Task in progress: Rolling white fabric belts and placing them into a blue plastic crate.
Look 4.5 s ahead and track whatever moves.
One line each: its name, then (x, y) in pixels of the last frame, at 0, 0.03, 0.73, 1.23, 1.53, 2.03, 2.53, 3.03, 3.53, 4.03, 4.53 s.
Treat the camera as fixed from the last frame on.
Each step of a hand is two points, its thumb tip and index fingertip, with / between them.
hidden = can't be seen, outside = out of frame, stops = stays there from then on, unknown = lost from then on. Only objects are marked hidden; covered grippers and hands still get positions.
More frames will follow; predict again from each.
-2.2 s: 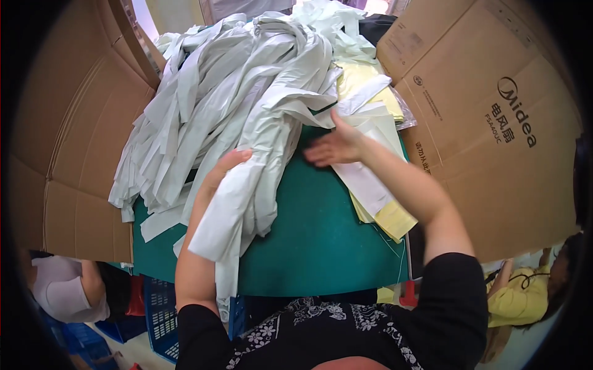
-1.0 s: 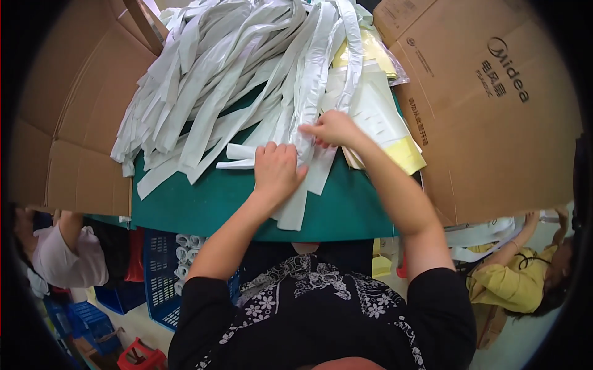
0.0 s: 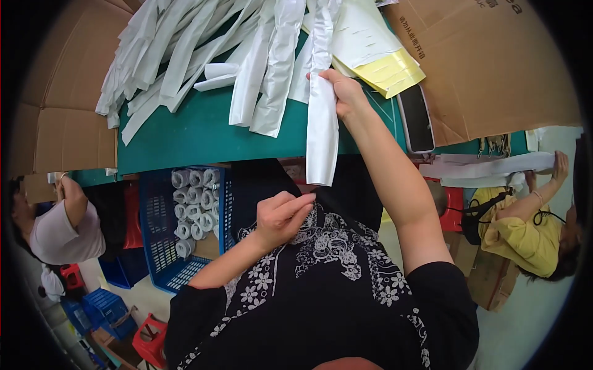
white wrapped fabric belt: (322, 102) (319, 103) (300, 102) (298, 108) (295, 112) (296, 114) (307, 94) (310, 83) (285, 45) (287, 44) (323, 104)
left hand: (304, 198)/(305, 195) (309, 203)/(312, 200) (279, 168)/(284, 171) (287, 167)/(291, 161) (281, 169)/(283, 163) (287, 193)/(289, 188) (276, 154)/(312, 155) (287, 210)/(307, 204) (229, 184)/(241, 180) (283, 121)/(304, 106) (316, 171)/(327, 161)
right hand: (318, 76)/(307, 77) (317, 75)/(306, 76) (307, 71)/(294, 71) (308, 63)/(295, 69) (305, 65)/(296, 70) (302, 62)/(292, 68) (312, 75)/(296, 80) (318, 23)/(311, 25) outside outside (326, 70)/(313, 70)

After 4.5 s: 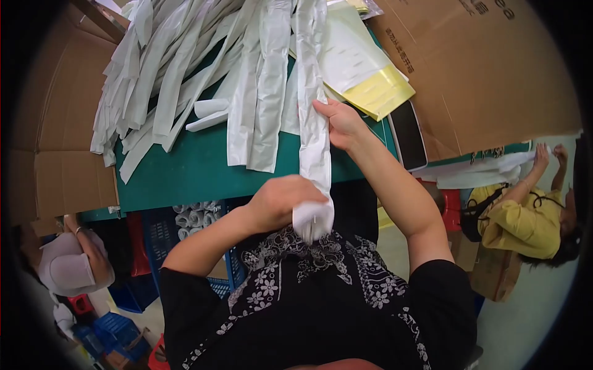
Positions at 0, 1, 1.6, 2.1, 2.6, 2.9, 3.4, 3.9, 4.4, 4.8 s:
white wrapped fabric belt: (314, 139) (298, 164) (285, 181) (287, 179) (290, 183) (291, 186) (315, 164) (314, 179) (319, 174) (312, 184)
left hand: (314, 210)/(323, 201) (290, 141)/(317, 171) (286, 176)/(290, 165) (288, 168)/(292, 149) (296, 176)/(301, 159) (292, 172)/(302, 161) (288, 183)/(288, 154) (314, 195)/(316, 188) (307, 202)/(309, 182) (312, 214)/(311, 200)
right hand: (314, 99)/(301, 99) (309, 162)/(304, 158) (302, 158)/(293, 154) (301, 172)/(294, 162) (301, 169)/(297, 161) (300, 173)/(290, 166) (318, 151)/(302, 147) (319, 169)/(311, 139) (318, 156)/(302, 159) (320, 163)/(297, 155)

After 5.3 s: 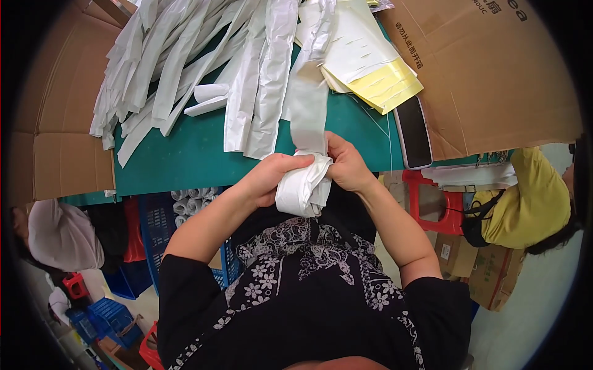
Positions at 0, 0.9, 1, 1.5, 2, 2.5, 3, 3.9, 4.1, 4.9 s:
white wrapped fabric belt: (304, 183) (321, 129) (320, 130) (336, 138) (362, 121) (397, 64) (396, 65) (338, 81) (320, 105) (303, 127)
small white paper band: hidden hidden hidden hidden hidden hidden hidden (329, 110) (315, 131) (308, 138)
left hand: (311, 157)/(320, 170) (316, 132)/(323, 115) (316, 134)/(320, 116) (311, 146)/(322, 116) (316, 51)/(366, 91) (355, 89)/(345, 73) (364, 66)/(354, 66) (331, 114)/(314, 123) (322, 130)/(304, 139) (299, 170)/(307, 147)
right hand: (312, 166)/(304, 143) (325, 164)/(343, 136) (325, 166)/(341, 140) (349, 167)/(347, 145) (369, 152)/(371, 119) (404, 75)/(395, 67) (405, 76)/(396, 66) (351, 106)/(350, 85) (336, 136)/(335, 112) (318, 164)/(315, 140)

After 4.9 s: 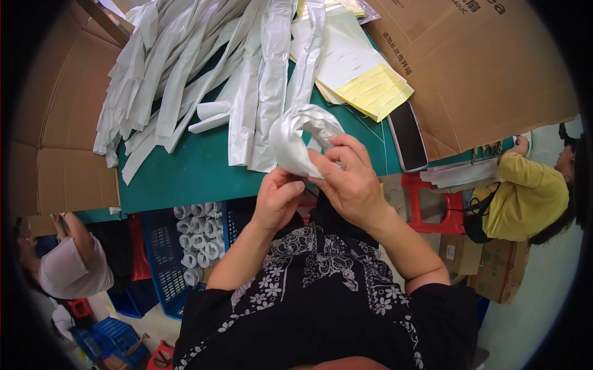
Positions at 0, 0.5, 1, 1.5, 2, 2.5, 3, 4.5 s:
white wrapped fabric belt: (304, 139) (294, 147) (294, 156) (299, 157) (298, 162) (319, 197) (308, 192) (135, 160)
white wrapped fabric belt: (272, 83) (272, 83) (272, 83) (272, 83) (272, 83) (272, 83) (272, 83) (307, 109)
small white paper band: (309, 149) (305, 154) (298, 175) (311, 177) (314, 177) (310, 210) (309, 193) hidden
left hand: (302, 179)/(308, 158) (303, 184)/(303, 148) (303, 177)/(295, 161) (307, 187)/(299, 169) (302, 181)/(307, 173) (299, 208)/(313, 193) (300, 204)/(301, 187) (311, 160)/(326, 152)
right hand: (320, 172)/(315, 150) (313, 180)/(327, 132) (317, 184)/(305, 154) (321, 177)/(309, 141) (313, 180)/(306, 132) (319, 194)/(309, 189) (307, 176)/(301, 181) (299, 81)/(290, 88)

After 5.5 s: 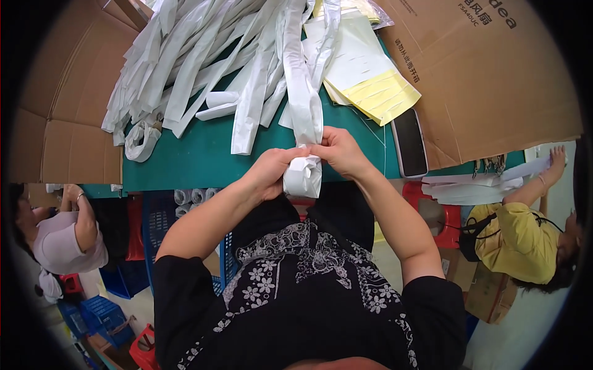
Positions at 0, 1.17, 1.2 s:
white wrapped fabric belt: (303, 165) (305, 151) (304, 148)
left hand: (306, 150)/(313, 160) (308, 181)/(302, 168) (308, 178)/(301, 165)
right hand: (307, 148)/(301, 141) (322, 157)/(307, 152) (322, 156)/(306, 151)

